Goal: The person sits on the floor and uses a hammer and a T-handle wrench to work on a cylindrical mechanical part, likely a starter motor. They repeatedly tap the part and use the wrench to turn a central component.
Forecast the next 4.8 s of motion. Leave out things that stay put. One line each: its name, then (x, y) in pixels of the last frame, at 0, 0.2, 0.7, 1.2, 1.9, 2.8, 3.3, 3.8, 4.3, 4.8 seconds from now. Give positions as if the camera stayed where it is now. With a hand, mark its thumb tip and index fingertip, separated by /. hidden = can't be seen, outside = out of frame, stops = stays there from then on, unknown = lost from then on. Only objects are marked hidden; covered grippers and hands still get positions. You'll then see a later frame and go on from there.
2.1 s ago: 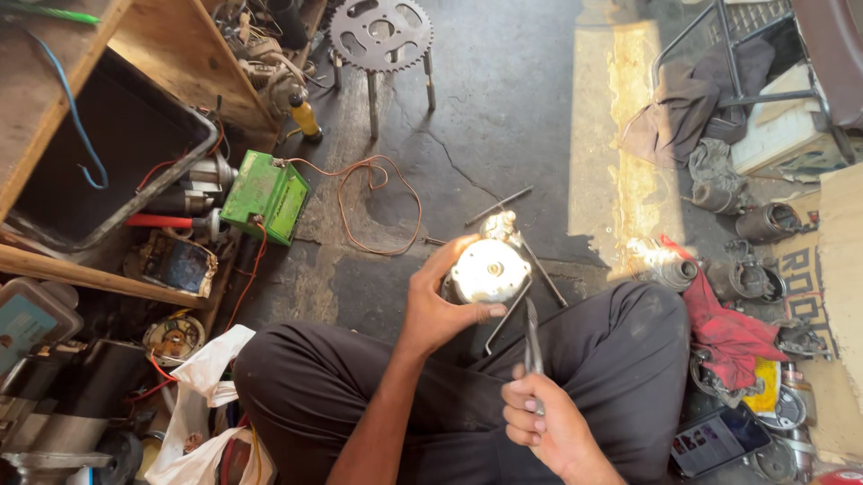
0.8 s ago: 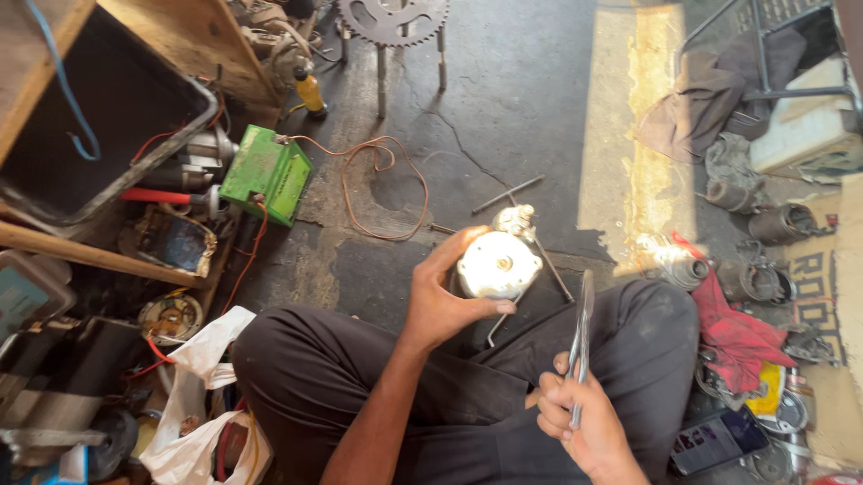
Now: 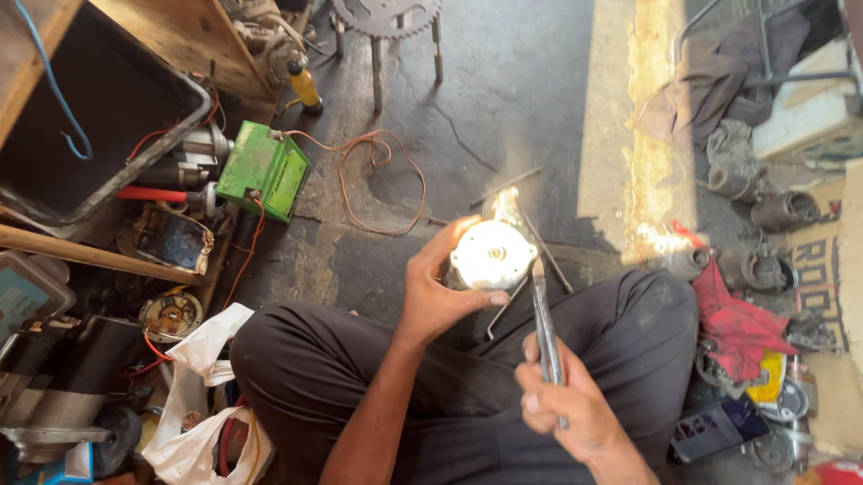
steel pliers: (547, 337) (538, 345) (540, 342) (533, 349) (534, 333) (585, 309) (564, 339) (564, 325) (584, 290) (536, 333)
left hand: (508, 298)/(478, 220) (508, 298)/(481, 224) (513, 302)/(485, 225) (515, 298)/(486, 222) (512, 292)/(483, 219) (520, 290)/(490, 213) (505, 298)/(474, 225) (510, 296)/(480, 224) (519, 300)/(487, 224) (531, 307)/(496, 222)
right hand: (528, 398)/(531, 367) (523, 368)/(529, 367) (528, 353)/(530, 354) (518, 355)/(518, 355) (521, 358)/(525, 349) (561, 370)/(565, 350) (550, 388)/(549, 376) (547, 378)/(548, 361) (554, 378)/(560, 342) (525, 364)/(528, 340)

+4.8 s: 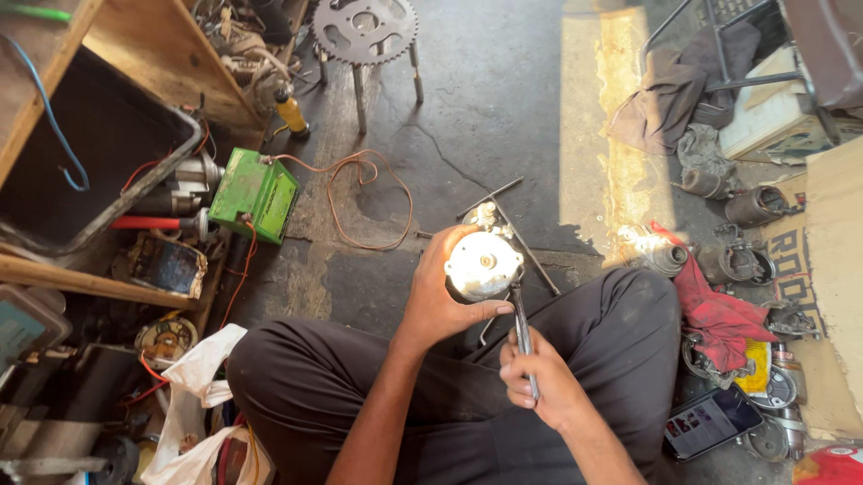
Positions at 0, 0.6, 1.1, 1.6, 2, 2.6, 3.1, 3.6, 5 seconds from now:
steel pliers: (522, 337) (538, 334) (540, 344) (533, 349) (557, 331) (562, 319) (669, 264) (580, 241) (559, 315)
left hand: (511, 309)/(474, 230) (443, 239)/(473, 236) (437, 244)/(469, 240) (436, 248)/(470, 243) (428, 252)/(465, 244) (437, 250)/(473, 243) (506, 297)/(471, 230) (502, 304)/(476, 228) (480, 245)/(484, 231)
right hand: (513, 367)/(515, 345) (521, 366)/(524, 344) (522, 362)/(528, 355) (520, 372)/(518, 359) (532, 407)/(534, 363) (532, 383)/(530, 340) (673, 357)/(684, 326) (599, 270)/(624, 226) (548, 368)/(544, 366)

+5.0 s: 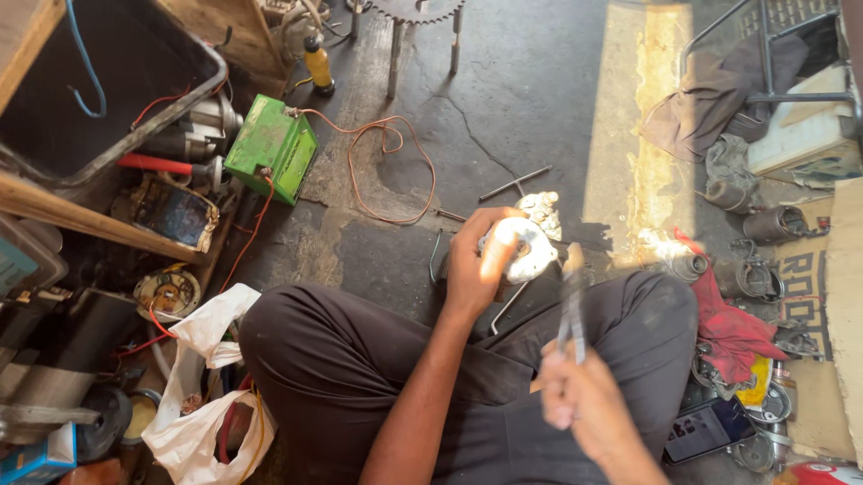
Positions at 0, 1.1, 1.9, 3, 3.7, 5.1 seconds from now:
metal starter motor: (520, 247) (521, 247) (517, 245) (518, 248) (516, 250) (468, 275)
steel pliers: (573, 310) (548, 325) (532, 334) (534, 353) (554, 322) (559, 329)
left hand: (512, 232)/(515, 217) (475, 210)/(509, 218) (471, 208)/(507, 216) (475, 216)/(503, 221) (471, 223)/(500, 223) (484, 233)/(479, 232)
right hand: (558, 361)/(553, 358) (521, 373)/(524, 358) (507, 362)/(517, 358) (512, 374)/(507, 371) (522, 392)/(537, 348) (551, 369)/(533, 357)

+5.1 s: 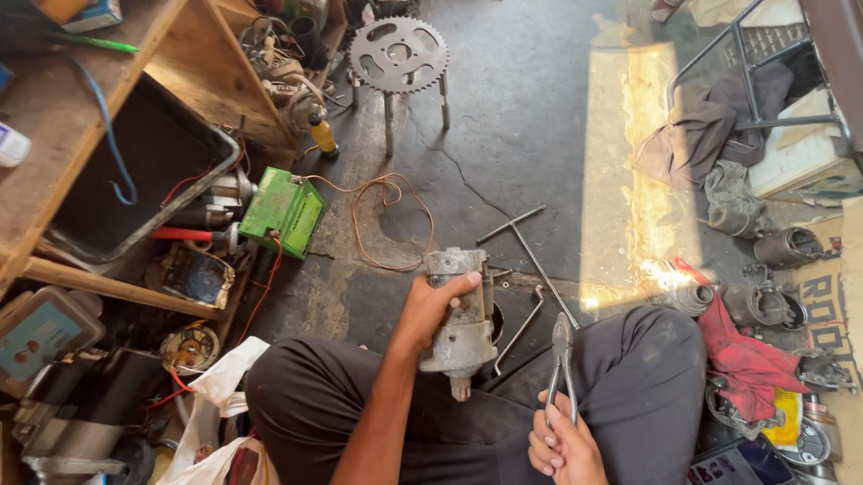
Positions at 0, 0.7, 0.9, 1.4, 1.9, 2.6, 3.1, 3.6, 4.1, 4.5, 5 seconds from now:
metal starter motor: (460, 317) (454, 308) (457, 305) (468, 303) (480, 294) (489, 315) (498, 308) (513, 301) (513, 290) (516, 297) (516, 298)
steel pliers: (562, 366) (546, 359) (536, 340) (536, 313) (536, 292) (557, 286) (572, 282) (571, 303) (559, 313) (536, 335) (559, 346)
left hand: (471, 276)/(470, 274) (430, 243)/(445, 253) (439, 239)/(465, 256) (438, 274)/(450, 299) (454, 289)/(464, 291) (480, 334)/(460, 281) (455, 283)/(453, 276) (503, 322)/(493, 264) (510, 296)/(481, 261) (517, 316)/(484, 270) (515, 313)/(485, 269)
right hand: (557, 409)/(538, 396) (542, 401)/(523, 390) (541, 390)/(527, 368) (542, 338)/(549, 318) (532, 330)/(538, 331) (542, 290)/(529, 285) (553, 304)/(542, 311) (544, 328)/(540, 333) (565, 355)/(566, 343) (554, 386)/(563, 366) (564, 381)/(573, 366)

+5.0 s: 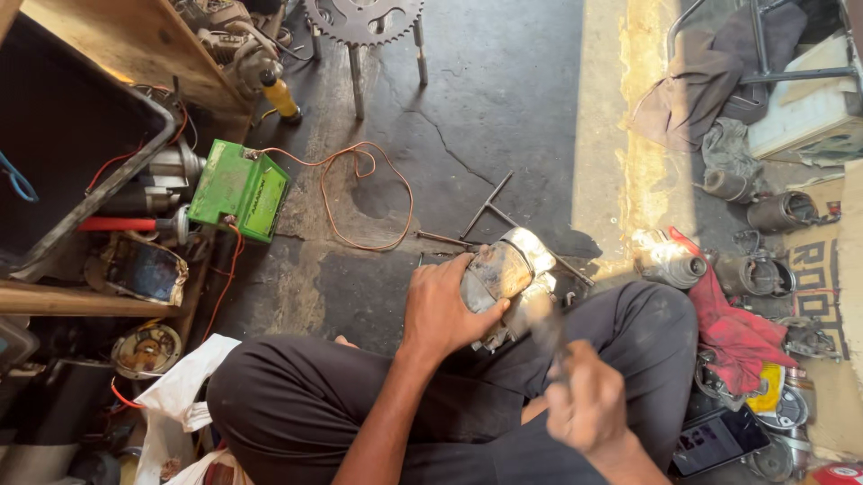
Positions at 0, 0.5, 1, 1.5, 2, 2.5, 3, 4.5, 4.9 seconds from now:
steel pliers: (550, 337) (501, 380) (518, 350) (604, 300) (602, 285) (600, 277) (575, 284) (565, 308) (546, 298)
right hand: (556, 375)/(565, 357) (521, 382)/(542, 375) (533, 355)/(553, 356) (609, 352)/(616, 336) (610, 338)/(609, 333) (612, 331)/(616, 334) (589, 339)/(599, 338) (575, 347)/(588, 339) (569, 346)/(581, 343)

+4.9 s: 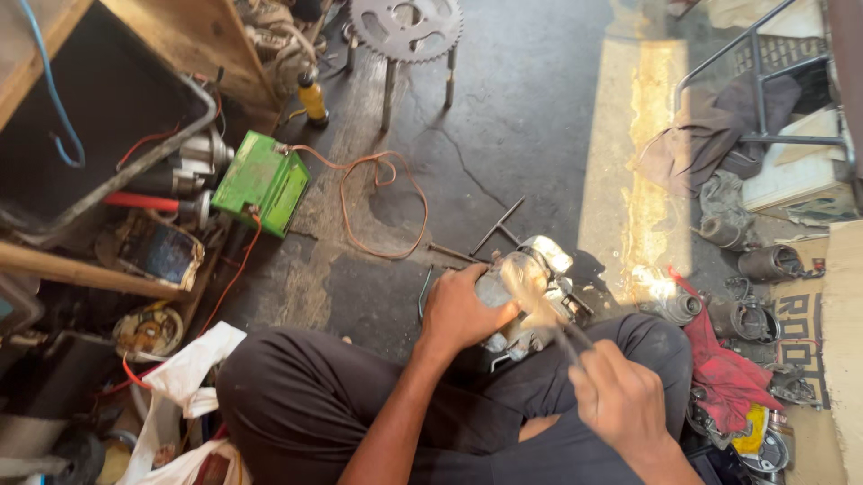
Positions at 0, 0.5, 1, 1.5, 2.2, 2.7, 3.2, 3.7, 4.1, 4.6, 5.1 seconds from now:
metal starter motor: (523, 292) (524, 293) (525, 292) (528, 296) (496, 306) (500, 306) (511, 301) (516, 302) stops
steel pliers: (553, 321) (533, 354) (576, 297) (683, 313) (609, 358) (586, 347) (575, 306) (551, 294) (563, 292) (521, 303) (741, 271)
left hand: (519, 305)/(487, 268) (519, 311)/(489, 271) (519, 304)/(486, 269) (520, 321)/(494, 274) (491, 333)/(463, 287) (496, 333)/(466, 283) (508, 332)/(474, 280) (515, 337)/(478, 286) (516, 334)/(480, 286) (524, 335)/(480, 285) (523, 330)/(477, 287)
right hand: (573, 369)/(584, 367) (565, 372)/(578, 364) (572, 330)/(588, 343) (689, 362)/(661, 367) (635, 390)/(611, 404) (618, 376)/(591, 389) (617, 326)/(612, 353) (578, 321)/(594, 340) (593, 323)/(606, 337) (520, 348)/(528, 371) (726, 353)/(702, 346)

